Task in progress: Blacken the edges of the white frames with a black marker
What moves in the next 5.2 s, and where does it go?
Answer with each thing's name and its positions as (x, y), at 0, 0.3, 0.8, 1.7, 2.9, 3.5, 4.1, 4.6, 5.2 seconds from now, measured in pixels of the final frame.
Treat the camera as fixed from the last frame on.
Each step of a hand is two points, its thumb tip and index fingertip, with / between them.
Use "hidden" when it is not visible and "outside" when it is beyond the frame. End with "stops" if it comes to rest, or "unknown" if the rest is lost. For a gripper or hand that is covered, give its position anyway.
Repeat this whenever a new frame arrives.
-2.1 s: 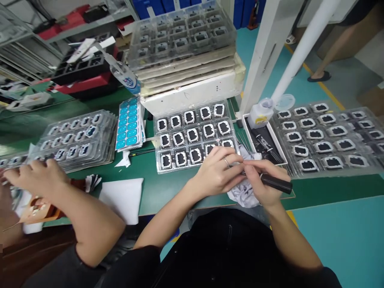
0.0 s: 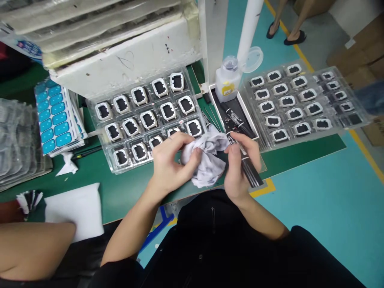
black marker: (246, 162) (224, 159) (281, 166) (267, 180) (283, 146) (279, 182) (201, 211) (197, 202) (199, 202)
stained white cloth: (207, 158) (203, 156) (226, 153) (213, 147) stops
white plastic frame: (194, 127) (194, 127) (194, 127) (194, 127) (195, 130) (172, 174) (171, 174) (175, 174) (177, 174)
left hand: (199, 148)/(197, 149) (206, 155)/(206, 156) (234, 176)/(238, 165) (187, 127)/(187, 123) (198, 134)/(195, 137) (181, 181)/(170, 159) (178, 172)/(178, 166) (181, 173)/(186, 169) (181, 174)/(186, 170)
right hand: (233, 146)/(231, 135) (211, 146)/(214, 133) (279, 154)/(281, 148) (257, 158)/(256, 147) (303, 145)/(284, 125) (285, 190)/(276, 161) (177, 189)/(171, 190) (178, 181)/(172, 186) (179, 182)/(177, 183)

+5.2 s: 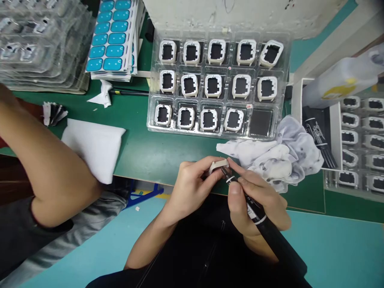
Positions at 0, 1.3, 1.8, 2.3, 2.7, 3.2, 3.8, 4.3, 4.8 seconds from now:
left hand: (225, 169)/(231, 166) (225, 168)/(229, 169) (224, 169)/(229, 167) (224, 169)/(229, 167) (224, 170)/(229, 168) (224, 169)/(228, 168) (231, 173)/(229, 172) (239, 174)/(228, 173) (233, 172)/(231, 170)
right hand: (229, 179)/(234, 182) (230, 178)/(230, 185) (230, 178)/(229, 185) (230, 179)/(230, 188) (230, 179)/(227, 187) (230, 178)/(230, 187) (233, 179)/(235, 183) stops

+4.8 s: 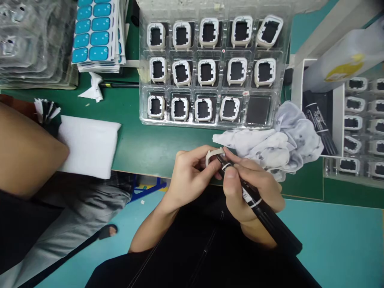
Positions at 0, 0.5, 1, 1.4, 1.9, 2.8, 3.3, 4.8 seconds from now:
black marker: (262, 209) (261, 214) (262, 211) (271, 211) (268, 217) (262, 211) (275, 213) (280, 212)
white plastic frame: (215, 156) (216, 157) (216, 156) (214, 155) (212, 156) (213, 157) (206, 151) (263, 108)
left hand: (229, 162)/(228, 161) (227, 162)/(227, 162) (225, 160)/(225, 162) (234, 163)/(226, 162) (233, 166)/(224, 162) (231, 165)/(230, 161) (223, 150)/(221, 150) (267, 111)/(258, 91)
right hand: (225, 166)/(228, 171) (225, 169)/(226, 173) (227, 166)/(230, 173) (232, 168)/(235, 176) (232, 175)/(233, 182) (228, 170)/(231, 176) (243, 182)/(257, 175) (263, 186)/(285, 185)

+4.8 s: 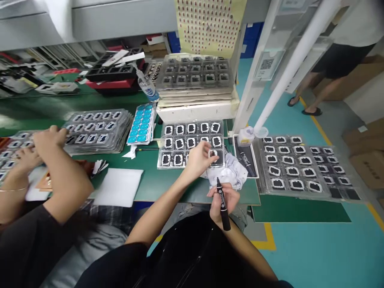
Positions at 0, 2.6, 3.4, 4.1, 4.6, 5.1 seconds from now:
black marker: (223, 206) (218, 191) (217, 202) (217, 196) (208, 196) (206, 194)
white plastic frame: (168, 143) (168, 143) (168, 143) (155, 148) (188, 175) (192, 178)
left hand: (217, 158)/(211, 150) (169, 200)/(164, 216) (172, 143)/(171, 134) (161, 147)/(158, 152) (193, 174)/(195, 175) (195, 178)/(197, 181)
right hand: (216, 194)/(223, 191) (212, 187)/(217, 186) (207, 189)/(212, 187) (208, 185)/(213, 180) (194, 184)/(197, 182) (194, 182)/(194, 181)

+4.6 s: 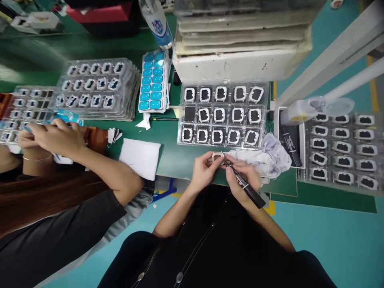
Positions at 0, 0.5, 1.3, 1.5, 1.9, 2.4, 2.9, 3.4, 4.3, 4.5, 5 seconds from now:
left hand: (226, 158)/(224, 157) (224, 160)/(224, 163) (224, 161)/(225, 162) (224, 161)/(225, 162) stops

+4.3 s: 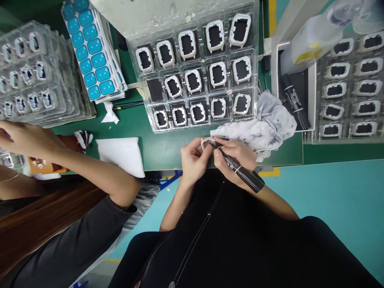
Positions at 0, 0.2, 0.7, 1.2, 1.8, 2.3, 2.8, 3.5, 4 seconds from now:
black marker: (242, 171) (242, 173) (242, 172) (241, 173) (254, 167) (302, 162) (332, 161) (269, 150) (293, 157)
white plastic frame: (208, 144) (205, 145) (205, 145) (205, 144) (198, 142) (147, 87) (156, 91) hidden hidden
left hand: (215, 143)/(214, 143) (214, 143)/(212, 145) (214, 144)/(213, 146) (213, 144)/(213, 145) (206, 140)/(208, 137) (155, 90)/(138, 82) (156, 89)/(158, 95) (182, 91)/(171, 78) (183, 93)/(170, 83)
right hand: (214, 152)/(214, 152) (214, 155)/(214, 155) (215, 156)/(220, 152) (214, 159)/(220, 157) (236, 157)/(242, 150) (294, 158)/(295, 151) (366, 165)/(318, 167) (267, 143)/(258, 145) (321, 150)/(289, 153)

